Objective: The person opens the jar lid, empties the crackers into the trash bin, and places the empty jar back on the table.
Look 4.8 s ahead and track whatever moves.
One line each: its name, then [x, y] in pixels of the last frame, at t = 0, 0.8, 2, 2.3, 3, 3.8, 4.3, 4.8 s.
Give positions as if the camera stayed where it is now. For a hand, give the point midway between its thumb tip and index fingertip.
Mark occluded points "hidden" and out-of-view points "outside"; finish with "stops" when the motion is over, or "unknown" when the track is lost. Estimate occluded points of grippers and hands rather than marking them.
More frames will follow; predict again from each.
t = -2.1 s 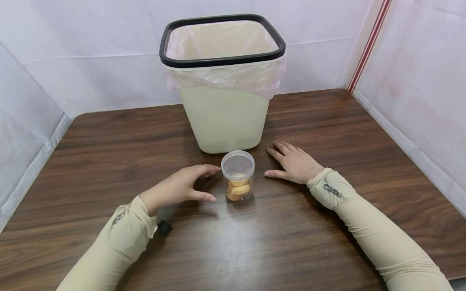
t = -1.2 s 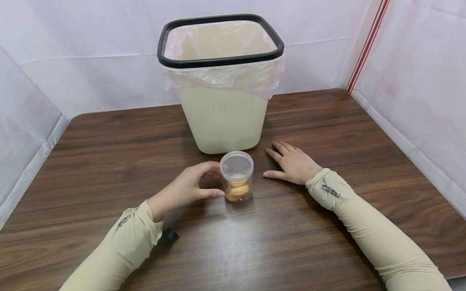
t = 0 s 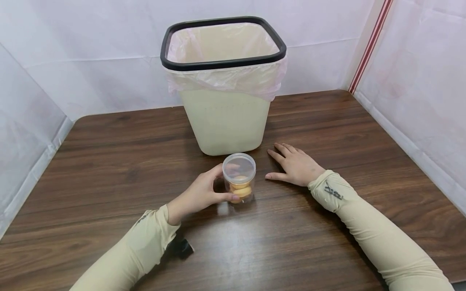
round translucent jar lid: [240, 167] [241, 165] [244, 164] [245, 164] [245, 166] [248, 167] stops

